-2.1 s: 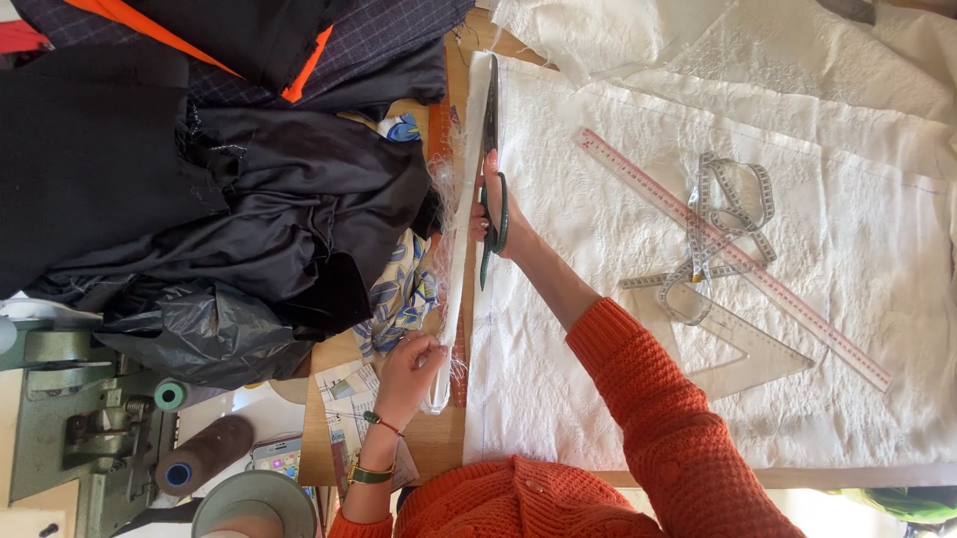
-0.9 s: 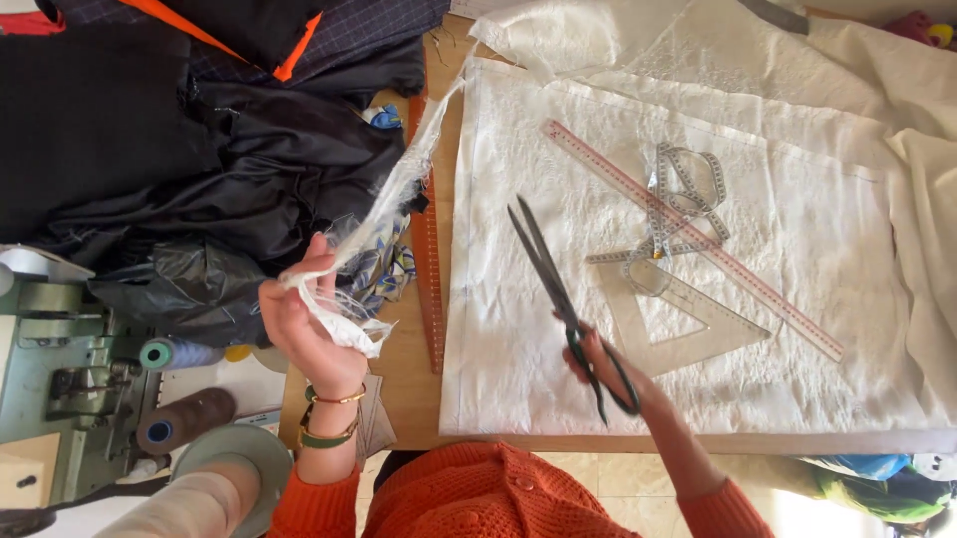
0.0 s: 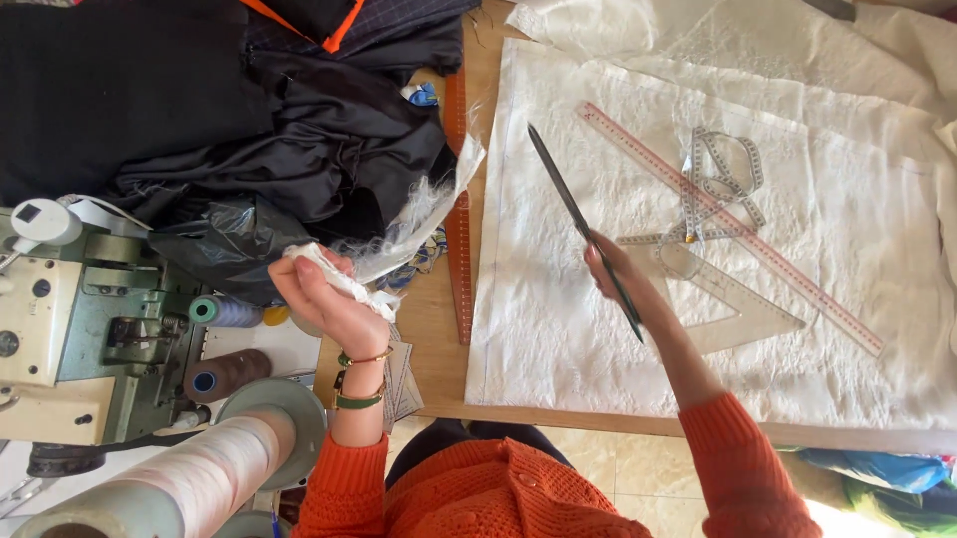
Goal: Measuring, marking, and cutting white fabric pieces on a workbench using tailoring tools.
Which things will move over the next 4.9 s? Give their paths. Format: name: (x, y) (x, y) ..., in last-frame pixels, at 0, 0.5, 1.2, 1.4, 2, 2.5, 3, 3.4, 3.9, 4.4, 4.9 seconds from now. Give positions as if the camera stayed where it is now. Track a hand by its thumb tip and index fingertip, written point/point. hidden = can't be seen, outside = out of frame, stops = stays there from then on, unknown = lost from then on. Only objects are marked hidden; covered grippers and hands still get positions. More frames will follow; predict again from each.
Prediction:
black tailor's scissors: (586, 232) (683, 318) (678, 305) (676, 297) (692, 298) (692, 298) (686, 297) (802, 152) (822, 73) (846, 73) (846, 73)
frayed white fabric strip: (386, 254) (473, 191) (439, 407) outside outside hidden hidden hidden hidden hidden hidden
clear ruler with red markings: (728, 227) (728, 227) (728, 227) (728, 227) (728, 227) (728, 227) (728, 227) (728, 227) (728, 227) (717, 201) (849, 66)
left hand: (299, 259)/(308, 259) (455, 215)/(447, 198) (427, 457)/(417, 446) outside/(420, 534) outside outside (483, 477)/(453, 480) (624, 368)/(600, 349) (624, 362)/(612, 350) stops
right hand: (585, 243)/(583, 244) (662, 359)/(694, 312) (693, 350)/(698, 298) (696, 346)/(705, 297) (754, 457)/(774, 409) (742, 430)/(756, 390) (732, 361)/(728, 318) (822, 197)/(837, 154) (837, 114)/(854, 78) (769, 263)/(770, 230) (864, 89)/(865, 76)

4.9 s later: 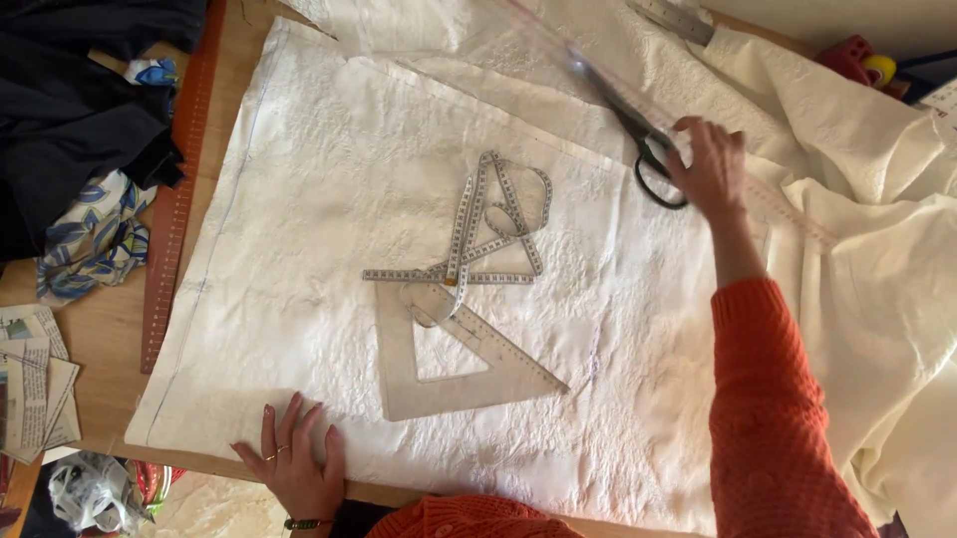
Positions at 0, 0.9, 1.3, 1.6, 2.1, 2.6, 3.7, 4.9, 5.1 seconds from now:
cut white fabric panel: (449, 291) (449, 291) (449, 291) (449, 291) (449, 291) (467, 299) (559, 318) (525, 319) (526, 334)
clear ruler with red markings: (658, 117) (697, 96) stops
white measuring tape: (481, 239) (464, 270) (554, 139) (692, 41) stops
clear triangular set square: (446, 359) (443, 365) (559, 161) (695, 75) stops
left hand: (329, 426)/(319, 410) (331, 425)/(320, 410) (328, 425)/(320, 412) (327, 426)/(320, 411) (251, 395)/(211, 380) (207, 371)/(143, 361) (611, 480)/(615, 431) (437, 338)/(449, 334) (454, 331)/(472, 329)
right hand: (676, 145)/(674, 131) (474, 341)/(450, 298) (612, 136)/(602, 109) (683, 112)/(701, 55) (604, 435)/(634, 406) (589, 458)/(624, 429) (687, 509)/(708, 488) (560, 389)/(599, 367) (541, 376)/(578, 344)

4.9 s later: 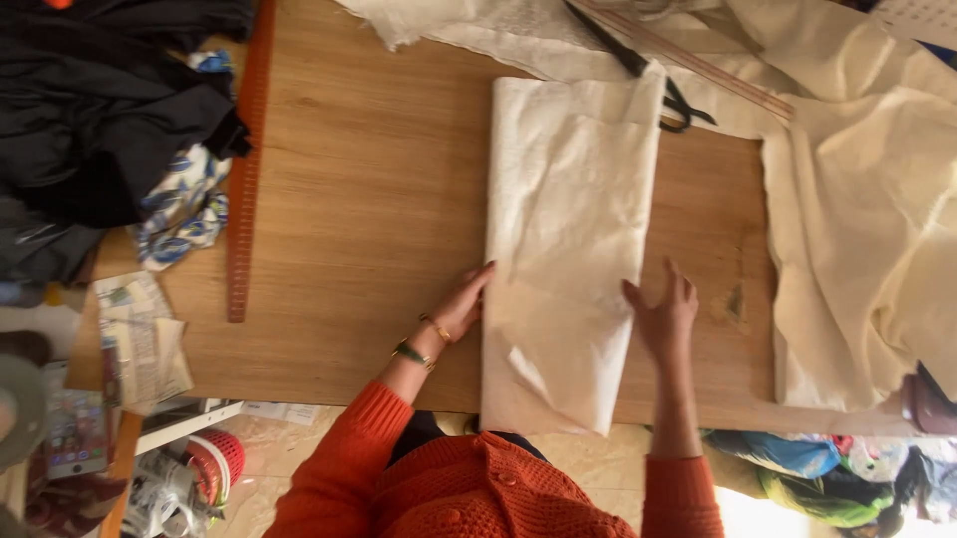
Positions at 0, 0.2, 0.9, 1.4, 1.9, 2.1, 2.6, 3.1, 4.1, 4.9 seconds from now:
black tailor's scissors: (637, 64) (637, 64) (637, 64) (637, 64) (637, 64) (637, 64) (637, 64) (622, 89) (637, 20) (642, 21)
cut white fabric panel: (568, 247) (575, 255) (129, 28) hidden hidden hidden hidden hidden hidden hidden
large white fabric length: (852, 164) (852, 164) (852, 164) (852, 164) (852, 164) (852, 164) outside outside (696, 165) (687, 160)
clear ruler with red markings: (680, 57) (680, 57) (680, 57) (680, 57) (680, 57) (680, 57) (680, 57) (581, 102) (647, 35) (666, 1)
left hand: (500, 262)/(504, 266) (519, 246)/(529, 251) (162, 45)/(197, 24) (303, 103)/(297, 73) (372, 138)/(350, 98) (506, 186)/(494, 144) (581, 81)/(590, 74) (589, 112)/(588, 118) (325, 269)/(335, 263) (325, 264)/(333, 261)
right hand: (619, 284)/(649, 261) (600, 277)/(625, 248) (389, 314)/(384, 267) (510, 329)/(524, 290) (671, 284)/(690, 257) (698, 218)/(711, 193) (674, 117)/(686, 70) (678, 119)/(687, 88) (699, 50)/(705, 42) (625, 68)/(636, 47)

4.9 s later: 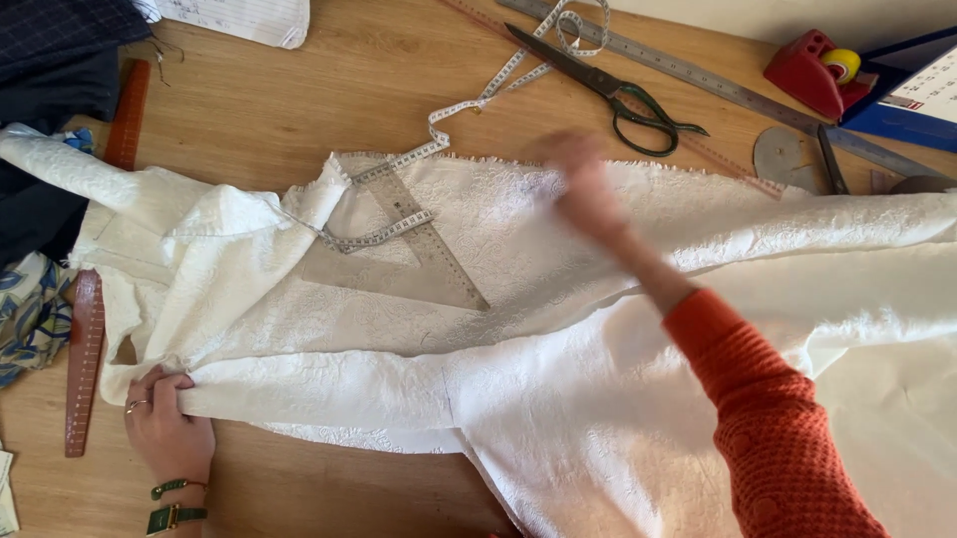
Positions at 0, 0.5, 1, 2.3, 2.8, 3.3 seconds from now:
large white fabric length: (583, 336) (589, 337) (588, 343) (630, 370) (598, 343) (577, 352)
clear triangular set square: (396, 254) (399, 191) (392, 188) (609, 81) hidden hidden
left hand: (180, 390)/(189, 388) (175, 397)/(187, 388) (177, 393)/(188, 389) (188, 354)/(191, 353) (154, 300)/(156, 300) (206, 189)/(187, 177)
right hand: (549, 172)/(564, 147) (515, 179)/(478, 163) (469, 222)/(490, 191) outside outside outside

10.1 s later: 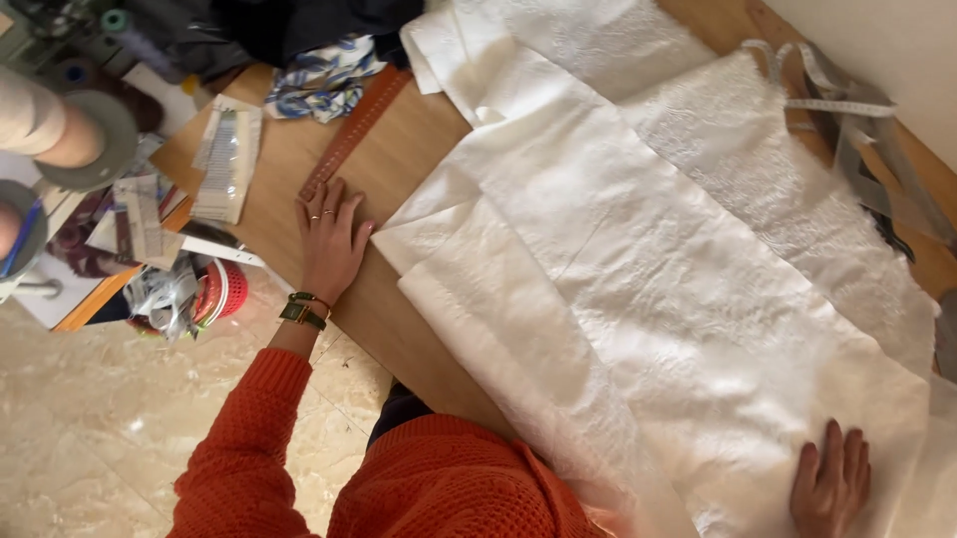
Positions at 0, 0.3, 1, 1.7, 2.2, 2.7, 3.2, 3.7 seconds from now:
large white fabric length: (673, 284) (673, 284) (639, 317) (636, 310) (622, 299) (626, 301) (635, 317) (621, 370)
left hand: (369, 218)/(360, 197) (368, 199)/(369, 188) (521, 87)/(530, 75) (441, 116)/(418, 83) (477, 123)/(474, 97) unknown
right hand: (812, 446)/(834, 425) (811, 433)/(830, 416) (798, 338)/(826, 327) (787, 450)/(820, 431) (820, 383)/(843, 358) (841, 356)/(867, 341) (636, 462)/(645, 433) (536, 466)/(538, 447)

